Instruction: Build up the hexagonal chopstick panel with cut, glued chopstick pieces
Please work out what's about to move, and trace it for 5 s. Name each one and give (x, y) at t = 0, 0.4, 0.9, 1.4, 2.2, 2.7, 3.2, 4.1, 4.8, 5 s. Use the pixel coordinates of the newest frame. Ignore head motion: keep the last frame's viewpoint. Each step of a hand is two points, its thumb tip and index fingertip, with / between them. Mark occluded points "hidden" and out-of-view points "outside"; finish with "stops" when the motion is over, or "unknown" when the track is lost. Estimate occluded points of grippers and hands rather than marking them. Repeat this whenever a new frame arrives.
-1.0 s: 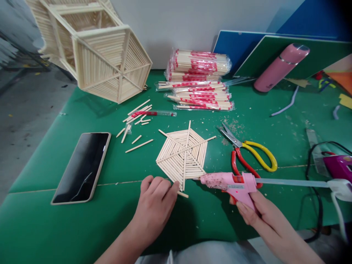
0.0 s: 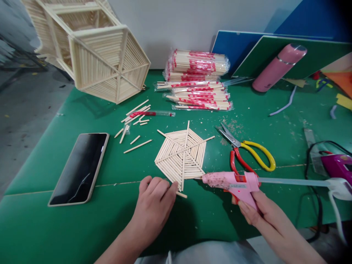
pink hot glue gun: (239, 184) (234, 182) (236, 183) (242, 184) (244, 183) (249, 184) (254, 186) (254, 187) (256, 186) (257, 184)
right hand: (242, 207)/(237, 202) (238, 204)/(238, 210) (240, 205)/(239, 208) (244, 206)/(243, 209) (247, 207)/(245, 208) (251, 206)/(249, 209) (256, 212)/(250, 205) (256, 214)/(247, 200) (258, 213)/(251, 207) (259, 211)/(252, 203)

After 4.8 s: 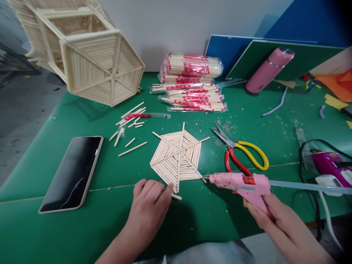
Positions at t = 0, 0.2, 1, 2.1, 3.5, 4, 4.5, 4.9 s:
pink hot glue gun: (249, 186) (250, 184) (248, 184) (280, 157) (282, 134) stops
red and yellow scissors: (233, 147) (233, 147) (233, 147) (233, 147) (238, 184) (219, 193) (216, 197) (217, 196)
short chopstick piece: (175, 197) (175, 196) (175, 196) (172, 196) (195, 174) (190, 179) (186, 182) hidden
left hand: (169, 193)/(175, 189) (168, 194)/(174, 188) (168, 194)/(174, 188) (164, 194)/(172, 187) (196, 177)/(203, 182) (189, 180)/(195, 181) (187, 185)/(196, 184) (188, 184)/(198, 187)
right hand: (252, 212)/(245, 207) (253, 211)/(246, 203) (251, 207)/(243, 199) (272, 171)/(270, 170) (245, 195)/(235, 171) (224, 220)/(220, 188) (222, 223)/(215, 194) (220, 225)/(214, 196)

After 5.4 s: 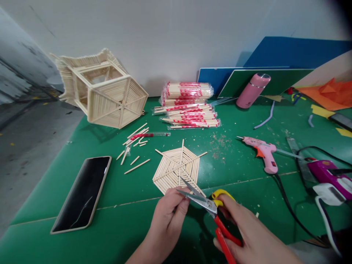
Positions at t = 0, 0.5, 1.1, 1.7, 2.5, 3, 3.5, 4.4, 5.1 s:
red and yellow scissors: (215, 210) (216, 213) (222, 209) (220, 210) (219, 213) (227, 202) (235, 162) stops
short chopstick piece: hidden hidden hidden hidden hidden (195, 191) (193, 199) (189, 196) (186, 195)
left hand: (188, 198)/(199, 199) (190, 199)/(200, 201) (194, 194)/(203, 195) (191, 196)/(201, 199) (195, 202)/(202, 212) (193, 192)/(200, 192) (188, 202)/(193, 201) (171, 205)/(178, 197) (175, 206)/(182, 200)
right hand: (222, 237)/(213, 209) (223, 235)/(213, 212) (220, 231)/(223, 207) (219, 232)/(222, 212) (218, 224)/(218, 215) (222, 215)/(225, 201) (232, 186)/(229, 176) (201, 195)/(199, 198) (198, 195)/(197, 198)

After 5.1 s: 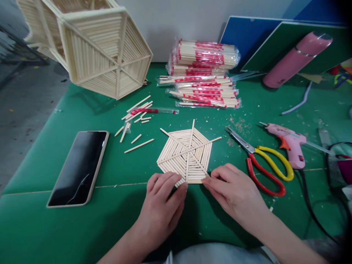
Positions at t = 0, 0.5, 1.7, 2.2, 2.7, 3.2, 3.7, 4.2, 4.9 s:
short chopstick piece: (195, 183) (198, 182) (200, 181) (200, 181) (200, 181) (200, 182) (200, 182) (201, 182) (211, 182)
left hand: (181, 194)/(190, 188) (189, 196)/(194, 186) (190, 195)/(194, 186) (190, 195)/(193, 185) (190, 195)/(193, 186) (191, 195)/(193, 186) (190, 195)/(193, 186) (191, 195)/(194, 186) (209, 188)/(212, 183)
right hand: (209, 184)/(206, 187) (211, 185)/(204, 176) (215, 184)/(213, 185) (214, 182)/(214, 184) (214, 183)/(213, 184) (214, 183)/(213, 184) (213, 182)/(213, 184) (216, 186)/(215, 182) (218, 184)/(215, 189)

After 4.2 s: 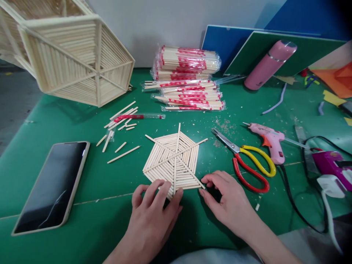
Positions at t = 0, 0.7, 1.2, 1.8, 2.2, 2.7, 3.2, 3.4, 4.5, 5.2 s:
short chopstick piece: (189, 188) (199, 186) (200, 186) (201, 186) (201, 186) (201, 186) (195, 186) (188, 188) (191, 187) (198, 186)
left hand: (179, 202)/(182, 193) (196, 193)/(200, 187) (200, 195)/(200, 190) (200, 194)/(200, 192) (200, 194)/(200, 193) (199, 194)/(200, 192) (191, 195)/(195, 189) (176, 193)/(180, 189) (185, 194)/(186, 193) (192, 190)/(194, 187)
right hand: (204, 190)/(203, 186) (206, 188)/(204, 193) stops

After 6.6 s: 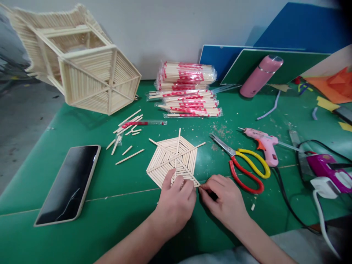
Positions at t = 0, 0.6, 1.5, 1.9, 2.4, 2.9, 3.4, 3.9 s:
short chopstick piece: (197, 186) (199, 187) (198, 186) (187, 188) (197, 187) stops
left hand: (192, 190)/(193, 191) (193, 190)/(194, 187) (193, 189)/(193, 189) (176, 191)/(181, 187) (192, 193)/(196, 188) (191, 191)/(195, 188) (194, 189)/(195, 191) (192, 187)/(196, 184)

